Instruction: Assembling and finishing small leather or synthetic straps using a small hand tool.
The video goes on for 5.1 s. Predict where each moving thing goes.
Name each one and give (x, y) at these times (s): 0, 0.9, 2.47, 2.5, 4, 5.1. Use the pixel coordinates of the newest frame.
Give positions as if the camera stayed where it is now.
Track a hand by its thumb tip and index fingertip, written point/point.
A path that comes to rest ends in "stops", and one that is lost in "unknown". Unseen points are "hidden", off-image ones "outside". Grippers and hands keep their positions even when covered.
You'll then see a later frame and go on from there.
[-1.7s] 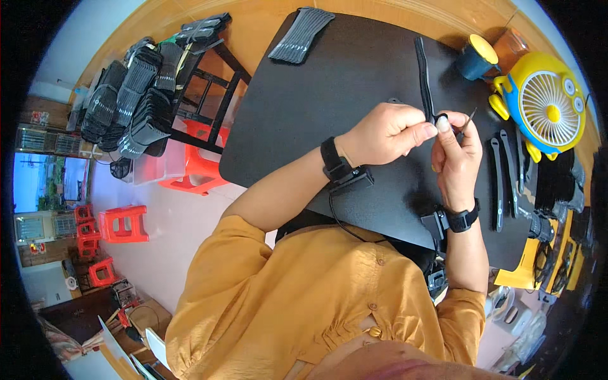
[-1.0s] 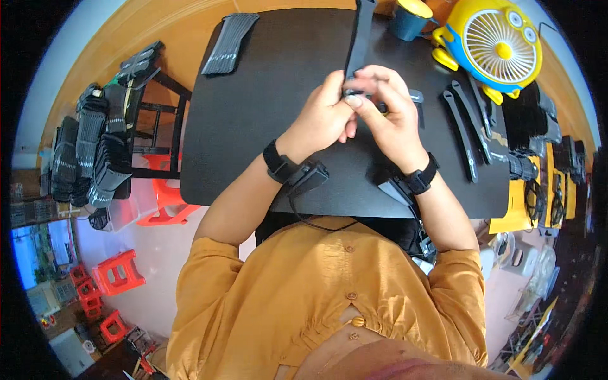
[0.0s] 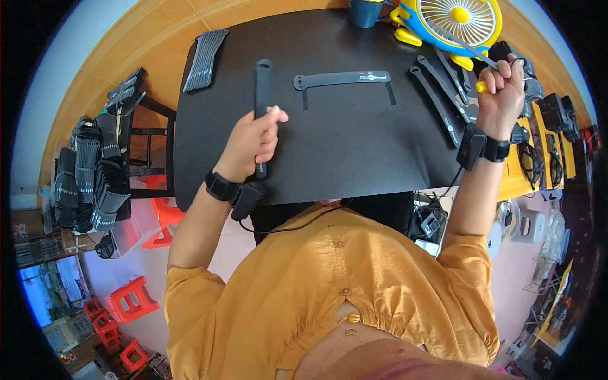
bunch of black straps: (261, 109) (272, 69) (277, 85) (277, 85) (320, 57) (285, 57)
yellow-handled pick tool: (496, 84) (411, 75) (405, 89) (405, 89) (365, 72) (335, 118)
black strap with white logo: (472, 50) (344, 67) (339, 89) (339, 89) (337, 80) (337, 80)
left hand: (281, 111)/(288, 121) (293, 75)/(293, 74) (296, 94)/(284, 101) (296, 94)/(284, 101) (316, 91)/(334, 100) (279, 71)/(307, 73)
right hand: (522, 63)/(511, 58) (386, 60)/(385, 65) (385, 84)/(388, 89) (385, 84)/(388, 89) (360, 43)/(350, 51) (321, 101)/(316, 117)

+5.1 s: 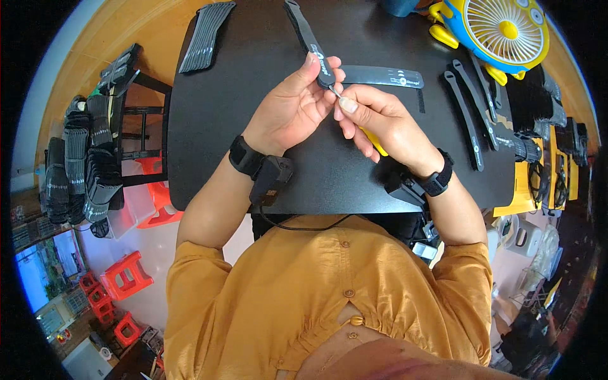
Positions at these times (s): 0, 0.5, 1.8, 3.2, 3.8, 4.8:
bunch of black straps: (310, 40) (306, 39) (286, 39) (322, 30) (333, 35) (387, 50)
yellow-handled pick tool: (361, 123) (359, 127) (337, 108) (381, 101) (386, 100) (391, 101)
left hand: (300, 55)/(333, 62) (301, 57)/(329, 63) (295, 65)/(314, 65) (347, 75)/(357, 74) (355, 80)/(365, 84) (372, 122)/(369, 118)
right hand: (348, 101)/(339, 118) (342, 100)/(335, 115) (335, 101)/(329, 115) (378, 73)/(367, 85) (383, 71)/(370, 82) (367, 84)/(366, 73)

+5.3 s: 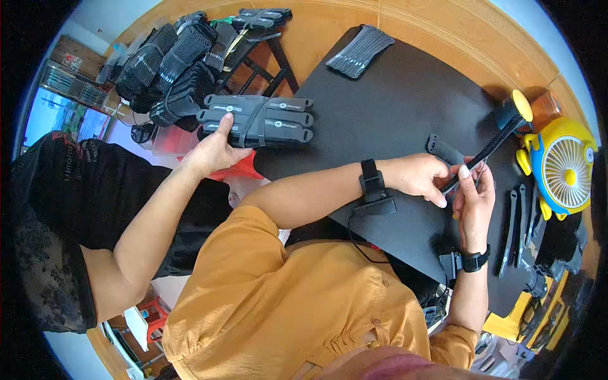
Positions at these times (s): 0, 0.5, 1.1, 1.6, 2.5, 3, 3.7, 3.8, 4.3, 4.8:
bunch of black straps: (485, 154) (483, 153) (483, 153) (481, 151) (487, 152) (486, 150) (485, 148) (484, 148) (487, 148) (459, 142)
yellow-handled pick tool: (471, 185) (471, 185) (473, 186) (472, 185) (476, 184) (475, 184) (474, 184) (475, 182) (476, 184) (455, 191)
left hand: (443, 206)/(437, 194) (441, 208)/(437, 193) (443, 208)/(436, 194) (441, 207)/(436, 194) (377, 54)/(381, 50) (311, 45)/(288, 38) (443, 162)/(445, 152) (455, 168)/(455, 152) (460, 181)/(468, 165) (447, 171)/(452, 163)
right hand: (465, 167)/(466, 158) (464, 168)/(465, 157) (464, 169)/(465, 159) (463, 168)/(464, 158) (473, 162)/(473, 154) (470, 162)/(471, 153) (468, 160)/(467, 154) (468, 161)/(468, 154) (470, 164)/(469, 152) (451, 154)/(450, 149)

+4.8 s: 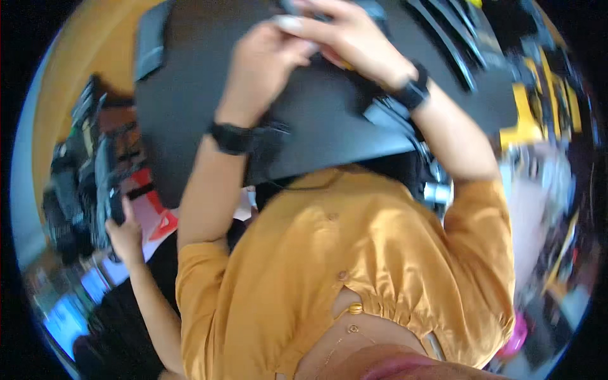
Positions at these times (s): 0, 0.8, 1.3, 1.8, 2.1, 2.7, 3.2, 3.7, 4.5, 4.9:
bunch of black straps: (288, 8) (292, 10) (302, 1) outside outside outside outside outside outside outside
yellow-handled pick tool: (333, 52) (325, 23) (338, 32) (342, 32) (343, 32) (343, 30) (345, 28) (346, 28) (320, 49) (321, 49)
left hand: (307, 43)/(307, 30) (306, 46)/(307, 34) (331, 48)/(332, 39) (334, 45)/(330, 40) (334, 46)/(330, 43) (335, 47)/(331, 43) (335, 48)/(333, 39) (303, 26)/(313, 18) (251, 14)/(276, 3) (251, 15)/(276, 4)
right hand: (284, 27)/(287, 22) (286, 25)/(296, 35) (308, 28)/(305, 23) (311, 26)/(306, 18) (312, 25)/(308, 20) (311, 22)/(307, 16) (313, 19)/(308, 14) (328, 5)/(316, 10) (304, 42)/(300, 50) (302, 40)/(298, 51)

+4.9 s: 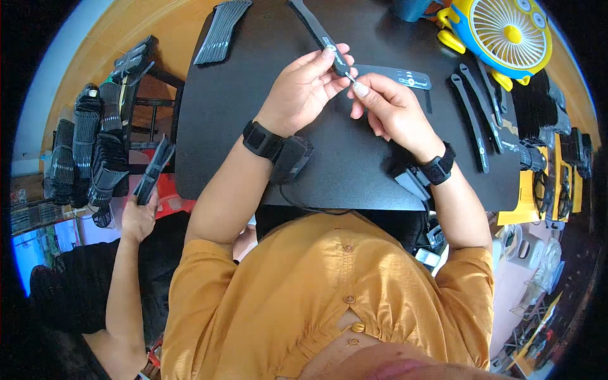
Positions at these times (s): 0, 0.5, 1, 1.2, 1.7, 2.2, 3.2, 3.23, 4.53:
bunch of black straps: (317, 31) (317, 31) (316, 32) (318, 36) (317, 38) (317, 38) (331, 47) (332, 48) (374, 76)
yellow-handled pick tool: (371, 103) (374, 111) (375, 110) (374, 111) (373, 109) (373, 103) (379, 102) (380, 102) (420, 84)
left hand: (323, 50)/(346, 48) (322, 50)/(345, 48) (323, 50)/(344, 49) (323, 50)/(343, 50) (325, 52)/(344, 52) (326, 50)/(346, 52) (348, 67)/(343, 81) (347, 67)/(343, 81) (376, 102)/(384, 105)
right hand: (359, 89)/(351, 97) (361, 88)/(351, 99) (361, 86)/(353, 94) (362, 86)/(353, 94) (360, 86)/(353, 93) (360, 86)/(349, 66) (368, 85)/(353, 64) (369, 84)/(354, 63) (424, 47)/(414, 51)

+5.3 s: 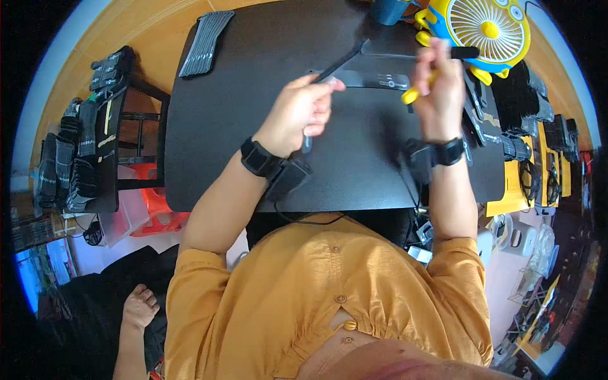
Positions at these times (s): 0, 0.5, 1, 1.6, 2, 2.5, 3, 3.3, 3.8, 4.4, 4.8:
bunch of black straps: (320, 79) (298, 68) (274, 55) (288, 81) (292, 84) (287, 82) (287, 81) (288, 80) (284, 70) (363, 68) (305, 37)
yellow-handled pick tool: (425, 84) (403, 89) (422, 80) (428, 102) (431, 103) (428, 102) (426, 101) (426, 100) (435, 95) (391, 73) (358, 81)
black strap with white logo: (413, 56) (383, 65) (359, 54) (355, 92) (357, 92) (354, 89) (353, 88) (354, 87) (355, 86) (355, 86) hidden
left hand: (331, 82)/(340, 89) (308, 53)/(325, 77) (296, 44)/(299, 50) (305, 86)/(293, 93) (306, 88)/(294, 95) (305, 84)/(294, 90) (305, 84)/(293, 92) (306, 83)/(293, 91) (301, 73)/(293, 80) (337, 90)/(358, 103) (305, 61)/(327, 65)
right hand: (448, 47)/(424, 44) (406, 53)/(386, 55) (403, 53)/(395, 43) (404, 93)/(402, 94) (407, 92)/(410, 99) (405, 91)/(409, 100) (404, 90)/(407, 98) (402, 89)/(408, 98) (414, 79)/(413, 80) (380, 42)/(370, 49) (351, 69)/(348, 81)

